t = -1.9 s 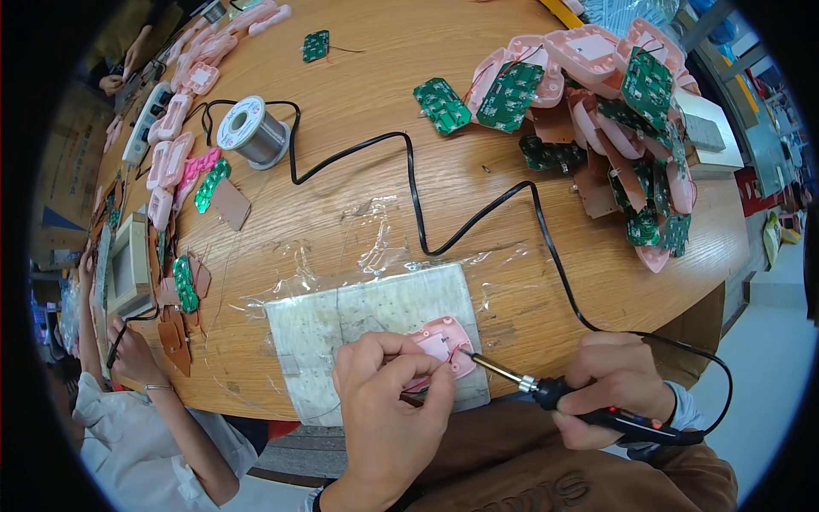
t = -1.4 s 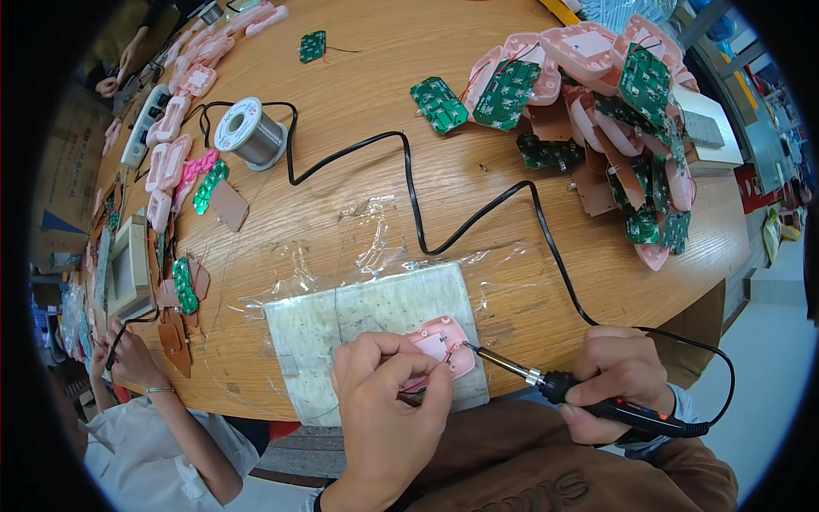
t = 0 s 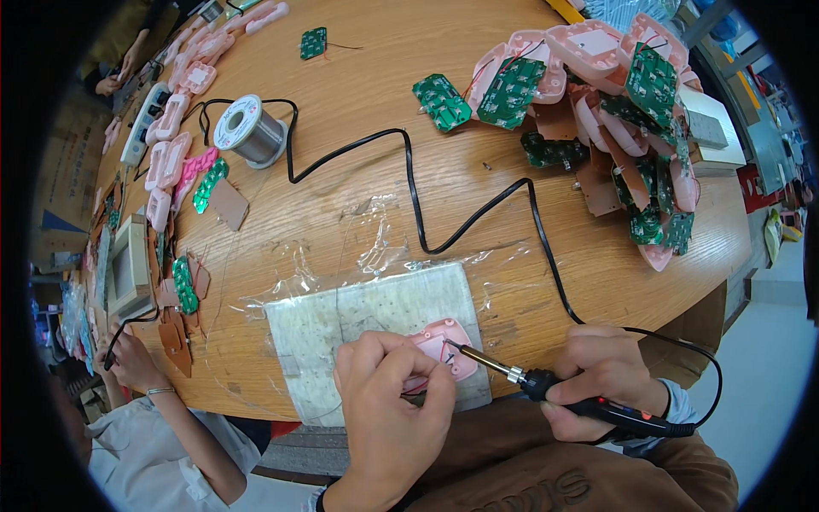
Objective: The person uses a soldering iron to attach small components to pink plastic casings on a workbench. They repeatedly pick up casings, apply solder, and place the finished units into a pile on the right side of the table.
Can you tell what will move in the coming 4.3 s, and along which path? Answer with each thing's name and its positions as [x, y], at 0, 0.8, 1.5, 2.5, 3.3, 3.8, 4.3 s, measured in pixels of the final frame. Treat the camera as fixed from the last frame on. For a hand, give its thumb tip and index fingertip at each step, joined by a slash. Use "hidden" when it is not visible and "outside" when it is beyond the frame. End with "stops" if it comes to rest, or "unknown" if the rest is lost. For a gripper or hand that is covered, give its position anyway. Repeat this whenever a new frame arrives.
black soldering iron: [566, 393] [571, 388] [586, 368] [581, 378] [565, 386] stops
right hand: [545, 406]/[561, 397] [546, 403]/[561, 394] [568, 389]/[594, 368] [560, 393]/[583, 375] [541, 401]/[559, 387] unknown

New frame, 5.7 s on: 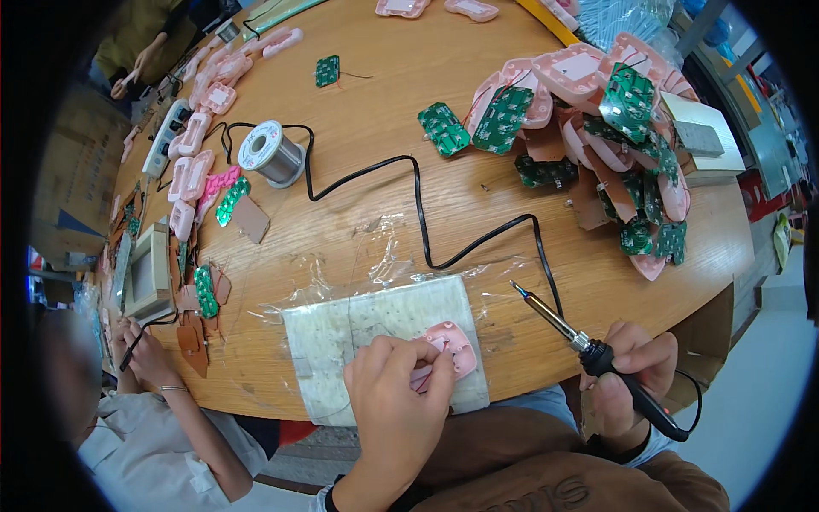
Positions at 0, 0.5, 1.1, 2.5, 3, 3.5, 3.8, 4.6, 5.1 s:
black soldering iron: [601, 362] [681, 356] [764, 317] [714, 291] [610, 331] [573, 371] [559, 388] [565, 385] [554, 392]
pink plastic casing: [440, 355] [442, 311] hidden hidden hidden hidden hidden hidden hidden
pink plastic casing: hidden hidden hidden [420, 347] [420, 346] [446, 354] stops
thin solder wire: [349, 317] [349, 317] [349, 317] [349, 317] [371, 327] [392, 336] stops
left hand: [447, 368]/[434, 362] [465, 342]/[421, 277] [702, 164]/[697, 146] [426, 380]/[402, 324] [399, 315]/[390, 308] [445, 374]/[438, 364] [439, 369]/[435, 363] [444, 367]/[441, 360] [443, 365]/[441, 358]
right hand: [590, 386]/[625, 361] [676, 387]/[707, 358] [772, 335]/[769, 329] [731, 318]/[734, 297] [604, 353]/[632, 322] [557, 393]/[583, 369] [544, 407]/[557, 393] [546, 406]/[555, 397] [544, 410]/[550, 400]

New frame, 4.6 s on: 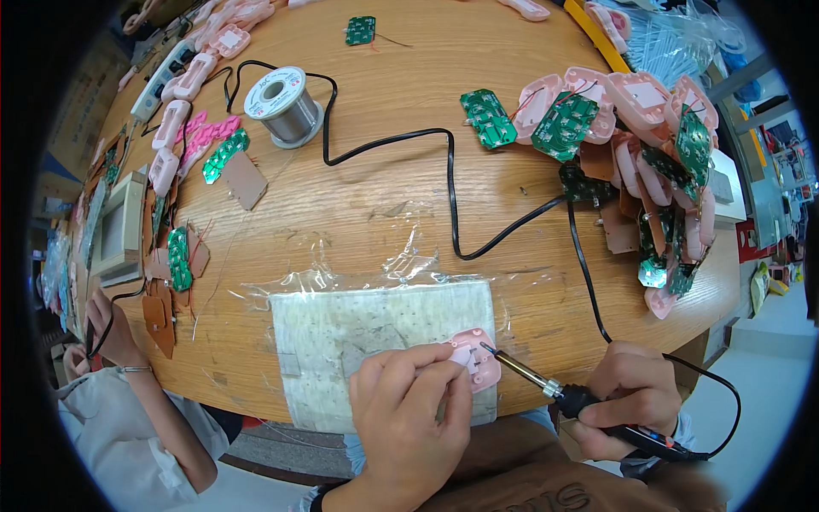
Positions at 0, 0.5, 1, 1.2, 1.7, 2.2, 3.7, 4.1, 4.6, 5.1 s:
black soldering iron: [587, 408] [573, 413] [587, 412] [584, 412] [583, 411] [612, 389] [630, 348] [606, 371] [546, 439] [538, 422]
green and brown circuit board: [243, 179] [243, 179] [243, 179] [243, 179] [243, 179] [243, 179] [474, 393] [488, 416] [428, 429] [396, 415]
thin solder wire: [402, 335] [400, 335] [397, 334] [396, 335] [395, 334] hidden [349, 329] stops
left hand: [455, 378]/[457, 372] [454, 376]/[456, 369] [458, 384]/[460, 380] [458, 384]/[462, 379] [461, 386]/[466, 378] [323, 295]/[319, 270] [453, 404]/[466, 411] [482, 433]/[482, 419] [432, 468]/[439, 454] [422, 420]/[417, 419]
right hand: [564, 427]/[580, 420] [559, 430]/[570, 421] [568, 430]/[590, 416] [564, 428]/[586, 417] [565, 426]/[587, 413] [594, 404]/[622, 388] [536, 429]/[612, 377] [527, 430]/[570, 398] [518, 464]/[531, 454] [520, 461]/[529, 439]

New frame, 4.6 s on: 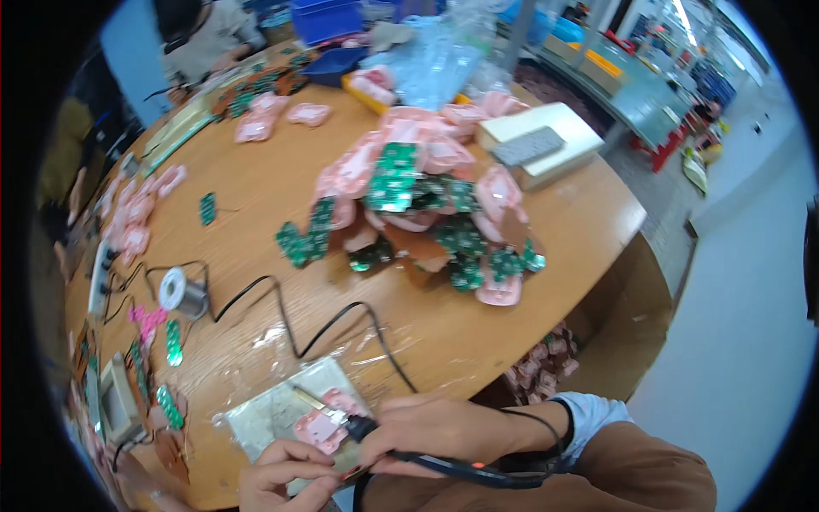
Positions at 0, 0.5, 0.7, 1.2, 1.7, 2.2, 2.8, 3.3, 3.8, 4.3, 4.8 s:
black soldering iron: [390, 445] [381, 435] [432, 413] [418, 426] [404, 400] [401, 397] [446, 418] [437, 422] [441, 414] [447, 408] [432, 413]
green and brown circuit board: [343, 466] [331, 464] [365, 449] [362, 463] [352, 465] [318, 456] [283, 444] stops
left hand: [334, 485]/[335, 475] [312, 454]/[306, 453] [355, 454]/[328, 417] [381, 451]/[376, 436] [387, 458]/[375, 442] [333, 467]/[328, 467] [353, 429]/[347, 424] [350, 426]/[341, 423] [351, 427]/[343, 424] [342, 433]/[335, 428] [352, 421]/[343, 417]
right hand: [388, 470]/[366, 456] [384, 467]/[370, 448] [407, 444]/[403, 424] [393, 467]/[394, 442] [380, 456]/[388, 417] [404, 452]/[382, 416] [444, 437]/[441, 411] [437, 437]/[429, 421] [439, 431]/[436, 410] [443, 428]/[443, 406] [431, 431]/[427, 412]

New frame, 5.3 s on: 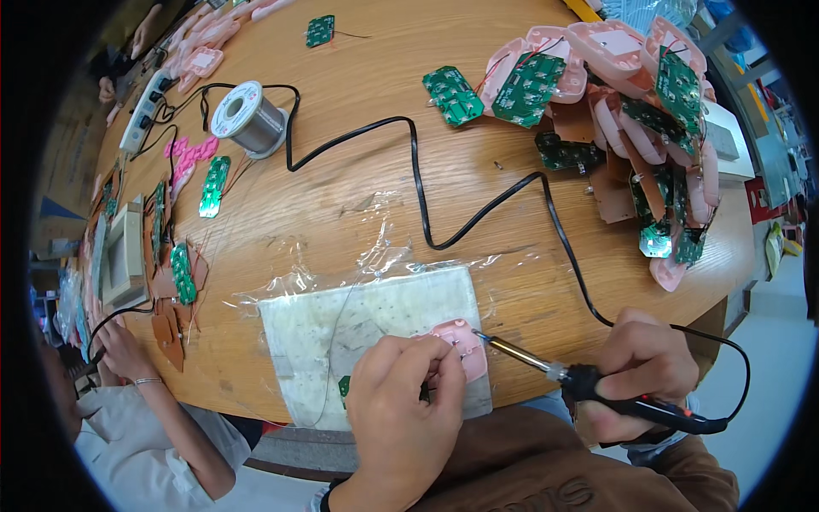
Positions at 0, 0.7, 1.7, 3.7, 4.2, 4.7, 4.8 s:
black soldering iron: [595, 388] [659, 373] [761, 315] [758, 251] [746, 280] [695, 311] [695, 308]
pink plastic casing: hidden hidden hidden [268, 22] [418, 366] [409, 362] [407, 366]
green and brown circuit board: [351, 388] [419, 400] hidden hidden hidden hidden hidden
left hand: [446, 361]/[443, 357] [430, 393]/[416, 343] [716, 144]/[715, 100] [269, 44]/outside [418, 388]/[391, 318] [391, 394]/[415, 346] [407, 396]/[408, 341]
right hand: [569, 408]/[594, 391] [645, 407]/[686, 373] [765, 332]/[759, 330] [763, 270]/[766, 262] [749, 304]/[761, 285] [697, 341]/[721, 310] [695, 335]/[719, 306]

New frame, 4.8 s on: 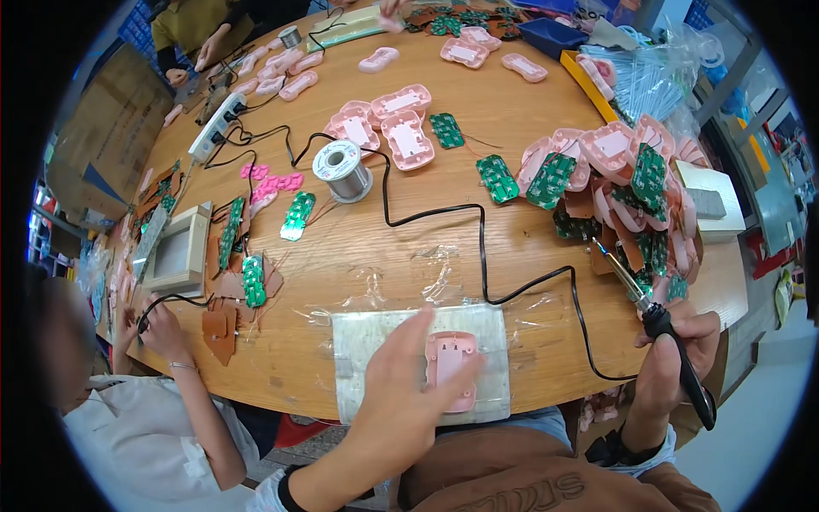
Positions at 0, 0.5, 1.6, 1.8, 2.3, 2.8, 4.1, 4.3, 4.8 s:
black soldering iron: [658, 325] [638, 329] [576, 399] [573, 400] [587, 391] [584, 395] stops
pink plastic casing: [450, 370] [454, 364] [479, 374] [479, 374] [475, 368] [472, 368] [479, 368] stops
left hand: [444, 397]/[456, 349] [418, 335]/[405, 320] [477, 384]/[475, 379] [477, 385]/[474, 380] [478, 387]/[475, 379] [472, 383]/[469, 375] [474, 373]/[471, 367] stops
right hand: [658, 342]/[678, 323] [636, 344]/[658, 323] [563, 414]/[577, 397] [561, 417]/[573, 399] [573, 421]/[591, 392] [567, 412]/[584, 390] stops

